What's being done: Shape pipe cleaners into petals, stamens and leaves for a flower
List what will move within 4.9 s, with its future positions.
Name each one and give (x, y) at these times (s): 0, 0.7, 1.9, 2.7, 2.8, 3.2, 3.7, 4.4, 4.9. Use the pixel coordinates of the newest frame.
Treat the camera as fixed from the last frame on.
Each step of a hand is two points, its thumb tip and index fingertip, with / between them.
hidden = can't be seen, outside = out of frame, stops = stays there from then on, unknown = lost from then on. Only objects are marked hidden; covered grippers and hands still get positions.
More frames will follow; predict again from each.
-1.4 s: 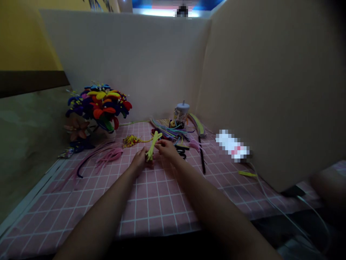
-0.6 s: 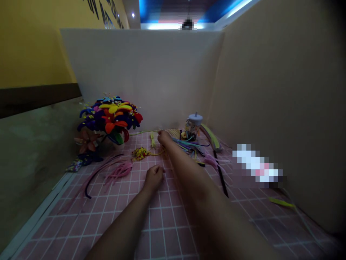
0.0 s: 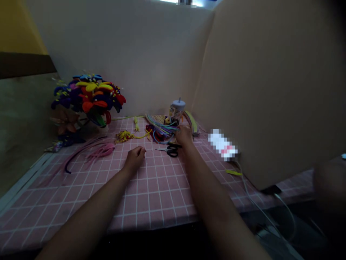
left hand: (146, 150)/(147, 155) (169, 131)/(172, 127) (165, 130)/(166, 130) (167, 131)/(167, 131) (167, 131)/(165, 129) (167, 132)/(167, 129) stops
right hand: (177, 132)/(177, 128) (175, 131)/(173, 130) (171, 131)/(170, 130) (167, 132)/(168, 129) (167, 136)/(168, 132) (168, 133)/(167, 131) (174, 134)/(171, 133) (180, 138)/(179, 139) (181, 134)/(180, 135)

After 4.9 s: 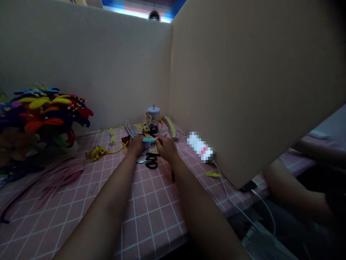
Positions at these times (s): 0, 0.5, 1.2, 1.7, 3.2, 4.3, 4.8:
bunch of mint green pipe cleaners: (150, 140) (151, 135) (168, 132) (174, 130) (117, 164) (118, 139) (126, 138)
mint green pipe cleaner: hidden hidden hidden hidden hidden (158, 133) (151, 133)
left hand: (144, 141)/(145, 138) (143, 140)/(145, 139) (144, 139)/(145, 139) (145, 133)/(146, 135) (125, 161)/(123, 157) (123, 136)/(123, 136) (130, 139)/(127, 134)
right hand: (156, 141)/(155, 142) (147, 146)/(148, 138) (176, 130)/(170, 131) (171, 131)/(166, 129) (120, 159)/(122, 161) (157, 138)/(154, 138) (145, 141)/(142, 145)

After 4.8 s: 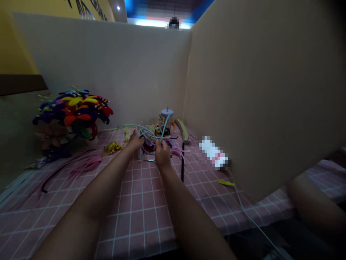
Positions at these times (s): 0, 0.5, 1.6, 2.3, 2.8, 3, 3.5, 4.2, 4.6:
bunch of mint green pipe cleaners: (140, 136) (129, 142) stops
mint green pipe cleaner: (163, 133) (133, 152) (129, 187) (125, 189) (147, 148) (151, 152) (135, 157) stops
mint green pipe cleaner: (163, 133) (131, 153) (124, 191) (120, 193) (116, 174) (122, 175) (121, 179) stops
left hand: (143, 138)/(141, 133) (132, 151)/(134, 147) (137, 159)/(139, 164) (138, 162)/(141, 168) (129, 157)/(127, 160) (118, 151)/(117, 154) (129, 156)/(128, 157) (132, 154)/(134, 161) (136, 159)/(136, 165)
right hand: (157, 140)/(155, 144) (134, 162)/(131, 163) (136, 150)/(135, 152) (142, 147)/(140, 148) (157, 141)/(155, 142) (158, 143)/(156, 145) (132, 157)/(132, 153) (135, 151)/(136, 155) (136, 150)/(134, 152)

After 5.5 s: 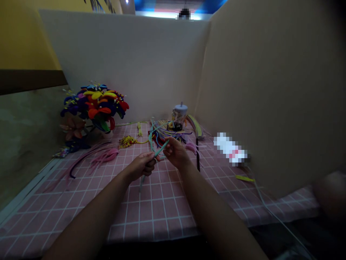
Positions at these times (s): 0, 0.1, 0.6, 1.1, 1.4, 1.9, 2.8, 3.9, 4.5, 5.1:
mint green pipe cleaner: (159, 151) (160, 151) (162, 150) (165, 149) (166, 151) (166, 152) (153, 147) (155, 149) (155, 152) (173, 154)
left hand: (156, 153)/(158, 159) (156, 153)/(157, 160) (158, 155)/(156, 163) (160, 156)/(159, 167) (162, 159)/(161, 170) (165, 162)/(160, 173) (152, 154)/(154, 158) (153, 154)/(155, 158) (151, 151)/(150, 156) (148, 156)/(147, 162)
right hand: (170, 137)/(167, 139) (170, 137)/(168, 139) (172, 136)/(170, 138) (175, 134)/(174, 137) (173, 134)/(173, 138) (173, 135)/(173, 138) (161, 145)/(160, 148) (158, 145)/(159, 148) (158, 147)/(161, 150) (163, 146)/(161, 146)

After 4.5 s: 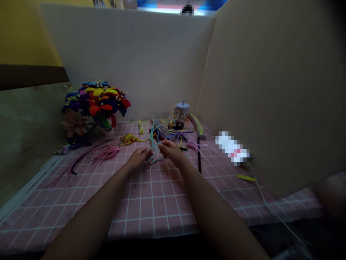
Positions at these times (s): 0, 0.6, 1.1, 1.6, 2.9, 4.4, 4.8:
mint green pipe cleaner: (156, 150) (175, 153) (173, 162) (172, 170) (156, 159) (160, 157) (162, 155)
mint green pipe cleaner: (151, 164) (151, 164) (150, 166) (153, 157) (156, 159) (160, 157) (162, 155)
left hand: (152, 149)/(151, 154) (149, 154)/(148, 159) (141, 176)/(141, 175) (147, 160)/(147, 162) (139, 140)/(136, 137) (131, 143)/(133, 142) (132, 144)/(133, 142)
right hand: (159, 145)/(162, 148) (164, 144)/(162, 144) (159, 161)/(155, 161) (157, 160)/(159, 164) (153, 160)/(150, 166) (161, 160)/(155, 164) (161, 156)/(155, 159)

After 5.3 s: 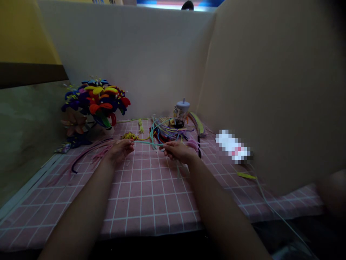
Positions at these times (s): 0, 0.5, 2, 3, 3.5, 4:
mint green pipe cleaner: (162, 146) (158, 153) (157, 152) (155, 159) (156, 153) (155, 150)
mint green pipe cleaner: (162, 146) (158, 153) (157, 152) (155, 159) (156, 153) (155, 150)
left hand: (131, 142)/(131, 141) (138, 150)/(140, 149) (155, 156)/(154, 157) (154, 157)/(157, 163) (158, 159)/(155, 160) (157, 152)/(153, 157)
right hand: (163, 146)/(160, 149) (160, 153)/(159, 158) (157, 153)/(159, 156) (158, 157)/(158, 159) (157, 153)/(159, 156) (155, 152)/(159, 155)

